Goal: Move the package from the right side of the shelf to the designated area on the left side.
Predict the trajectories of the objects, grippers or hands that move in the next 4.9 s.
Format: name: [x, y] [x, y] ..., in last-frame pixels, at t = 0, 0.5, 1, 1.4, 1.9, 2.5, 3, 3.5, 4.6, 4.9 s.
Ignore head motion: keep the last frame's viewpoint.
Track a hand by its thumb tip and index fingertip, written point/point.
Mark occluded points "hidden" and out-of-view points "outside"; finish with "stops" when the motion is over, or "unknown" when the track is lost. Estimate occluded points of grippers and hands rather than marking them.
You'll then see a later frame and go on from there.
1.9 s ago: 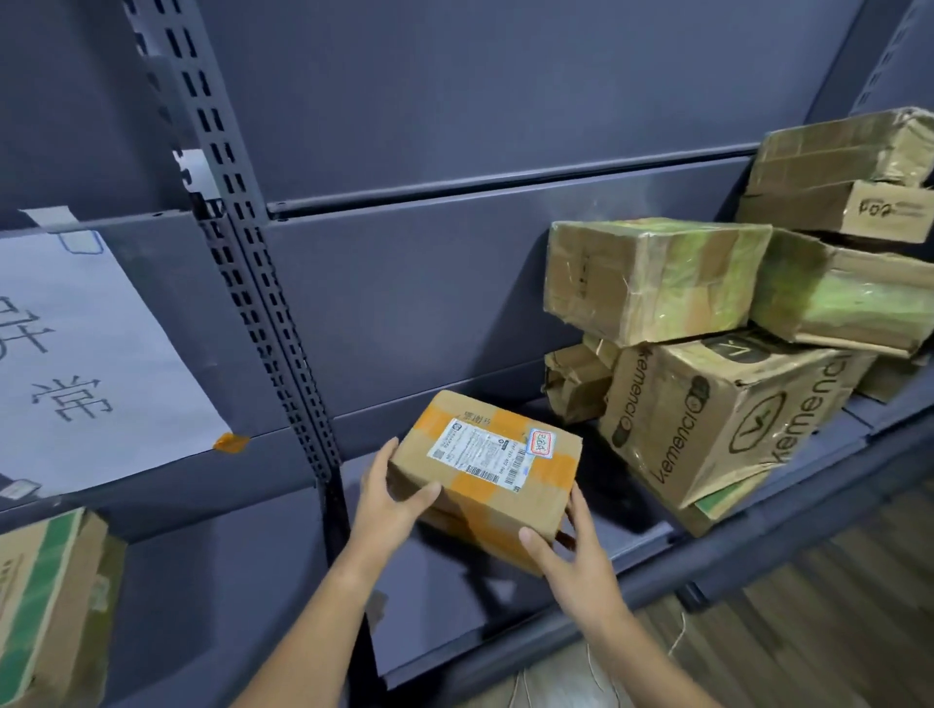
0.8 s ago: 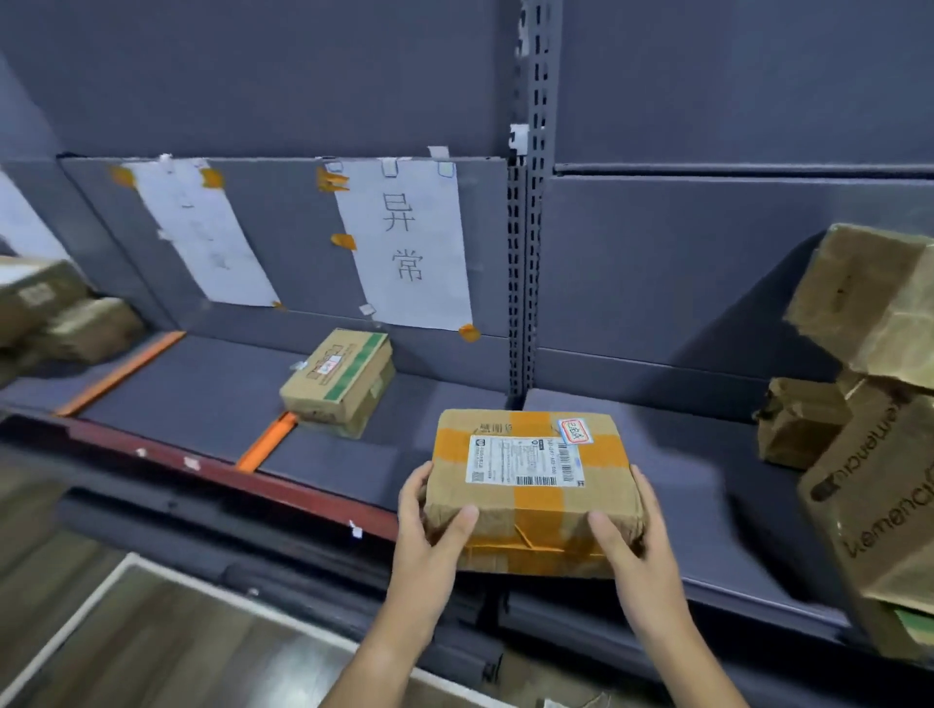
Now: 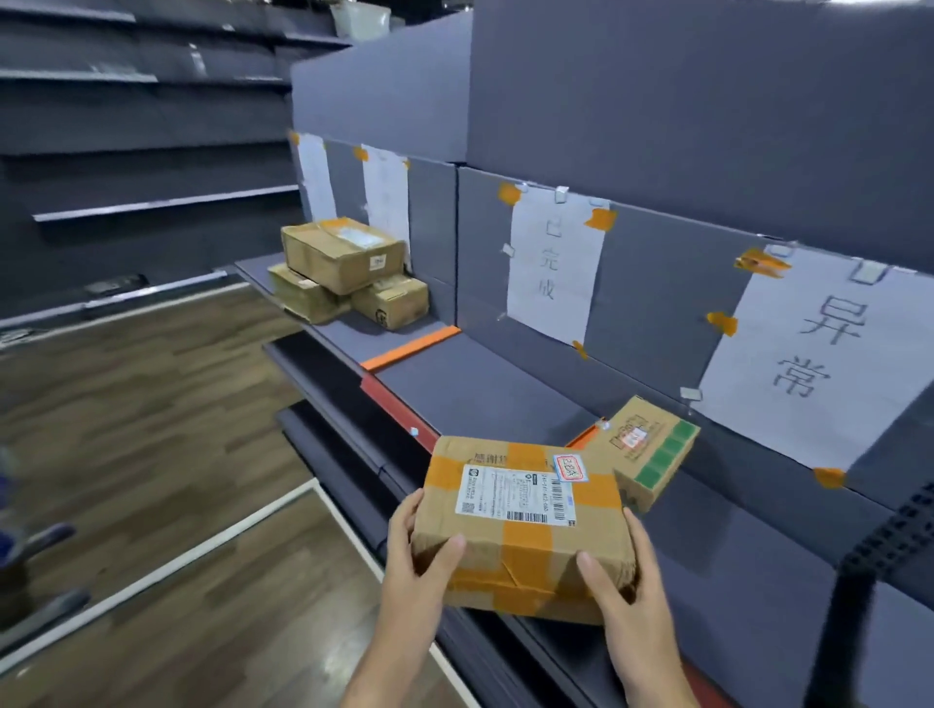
cardboard box with orange tape: [522, 523] [447, 461] [449, 393] [453, 373] [447, 364] [447, 340] stops
left hand: [461, 538]/[430, 491] [370, 453]/[359, 427] [396, 369]/[390, 364] [404, 351]/[400, 355] [408, 335]/[406, 323] [411, 339]/[416, 314] [411, 331]/[421, 312] [393, 334]/[401, 318] [570, 673]/[638, 639] outside
right hand: [571, 551]/[620, 505] [475, 463]/[515, 432] [478, 390]/[507, 366] [479, 355]/[502, 345] [487, 348]/[501, 356] [411, 348]/[458, 325] [415, 339]/[464, 326] [424, 347]/[453, 341] outside outside

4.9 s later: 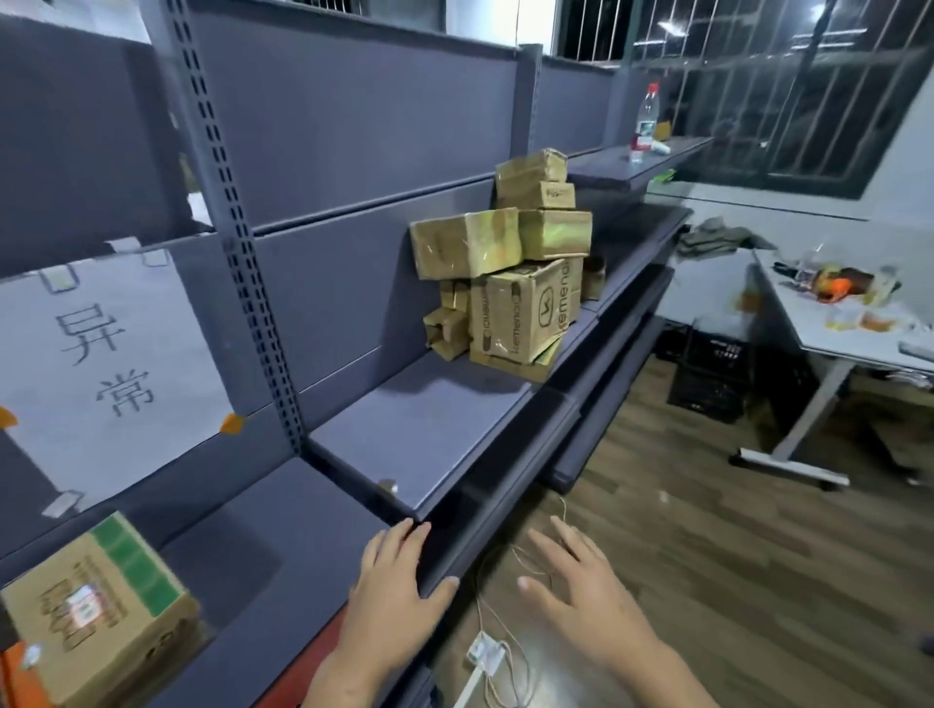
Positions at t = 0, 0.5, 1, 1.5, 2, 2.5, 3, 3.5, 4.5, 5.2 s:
cardboard box with yellow-green tape: [466, 244] [466, 244] [466, 244] [466, 244] [471, 247] [455, 256] [456, 253] [454, 269] [481, 467] outside
left hand: [452, 572]/[426, 517] [492, 424]/[470, 395] [530, 343]/[509, 317] [517, 277]/[498, 243] [489, 222]/[480, 198] [472, 227]/[470, 215] [510, 221]/[480, 211] [534, 242]/[492, 233] [633, 452]/[586, 476] outside
right hand: [521, 580]/[527, 529] [560, 421]/[557, 409] [589, 341]/[587, 323] [573, 270]/[569, 249] [521, 208]/[519, 193] [500, 210]/[506, 194] [517, 222]/[509, 204] [526, 252]/[517, 213] [595, 415]/[541, 364] outside

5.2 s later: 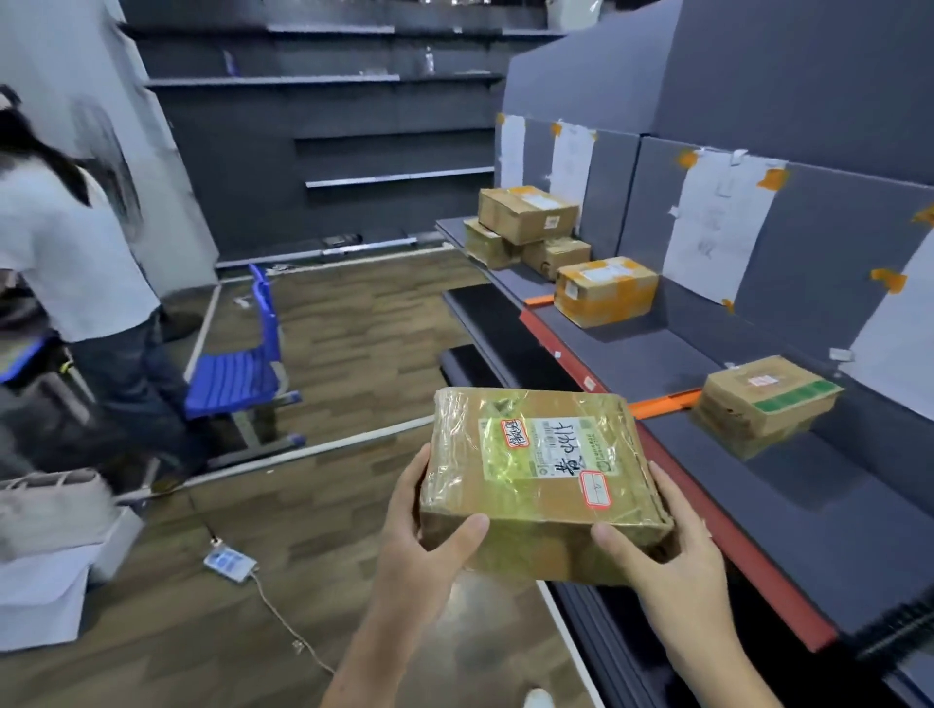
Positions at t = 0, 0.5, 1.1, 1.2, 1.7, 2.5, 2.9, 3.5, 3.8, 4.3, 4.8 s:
cardboard box with yellow-green tape: [540, 479] [511, 310] [461, 244] [444, 239] [412, 199] [439, 178] [462, 181] [475, 184] [478, 184] [476, 186] [469, 180]
left hand: [487, 521]/[442, 447] [485, 323]/[448, 296] [445, 255]/[418, 241] [425, 244]/[402, 232] [393, 201]/[383, 194] [426, 177]/[424, 174] [449, 187]/[456, 180] [461, 189]/[474, 190] [463, 188]/[477, 189] [463, 193]/[474, 191] [451, 194]/[464, 196]
right hand: [582, 536]/[629, 458] [539, 340]/[565, 305] [481, 263]/[503, 251] [461, 265]/[484, 244] [424, 217]/[447, 207] [444, 193]/[467, 190] [458, 187]/[484, 192] [470, 195]/[488, 193] [473, 197]/[490, 193] [471, 194]/[490, 198] [445, 178]/[471, 192]

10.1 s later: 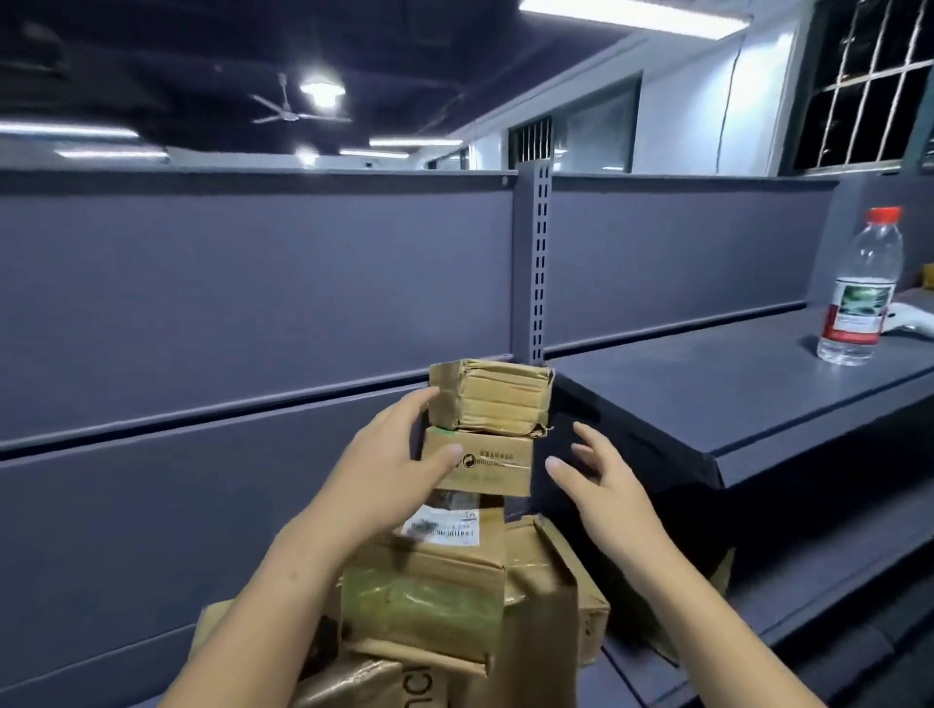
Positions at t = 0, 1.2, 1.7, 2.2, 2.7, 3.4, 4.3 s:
worn small box with white label: [489, 397] [469, 395] [435, 410] [418, 425] [345, 443] [339, 480] [355, 535]
small box with green patches: [479, 461] [479, 461] [479, 461] [479, 461] [471, 459] [489, 447] [504, 453]
left hand: [457, 442]/[439, 381] [472, 412]/[404, 335] [463, 423]/[385, 346] [417, 411]/[365, 386] [318, 446]/[277, 427] [352, 487]/[244, 450] [382, 572]/[230, 534]
right hand: [549, 457]/[573, 416] [524, 418]/[530, 368] [506, 401]/[510, 365] [489, 410]/[487, 370] [498, 440]/[504, 413] [545, 449]/[539, 410] [579, 447]/[563, 410]

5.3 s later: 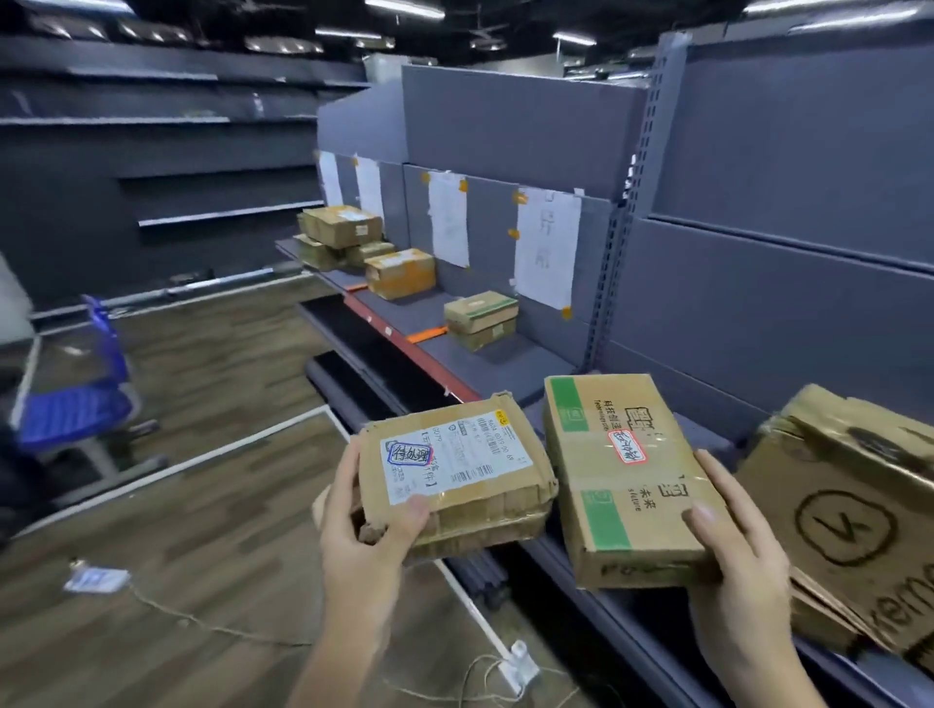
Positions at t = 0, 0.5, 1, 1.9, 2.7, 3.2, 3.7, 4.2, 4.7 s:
worn small box with white label: [452, 479] [285, 452] [259, 351] [179, 260] [206, 211] [211, 192] [243, 187] [277, 187] [293, 186]
small box with green patches: [630, 477] [421, 417] [357, 334] [255, 258] [260, 220] [247, 196] [279, 200] [306, 202] [317, 208]
left hand: [428, 508]/[364, 437] [262, 473]/[205, 433] [241, 359]/[188, 341] [165, 266]/[136, 256] [195, 213]/[177, 206] [203, 193]/[193, 187] [235, 186]/[232, 182] [267, 186]/[271, 180] [284, 182]/[295, 182]
right hand: [689, 510]/[692, 459] [450, 419]/[461, 393] [377, 328]/[384, 315] [263, 249]/[277, 250] [268, 216]/[272, 211] [248, 191]/[265, 194] [287, 202]/[288, 195] [314, 200]/[312, 198] [330, 199]/[327, 205]

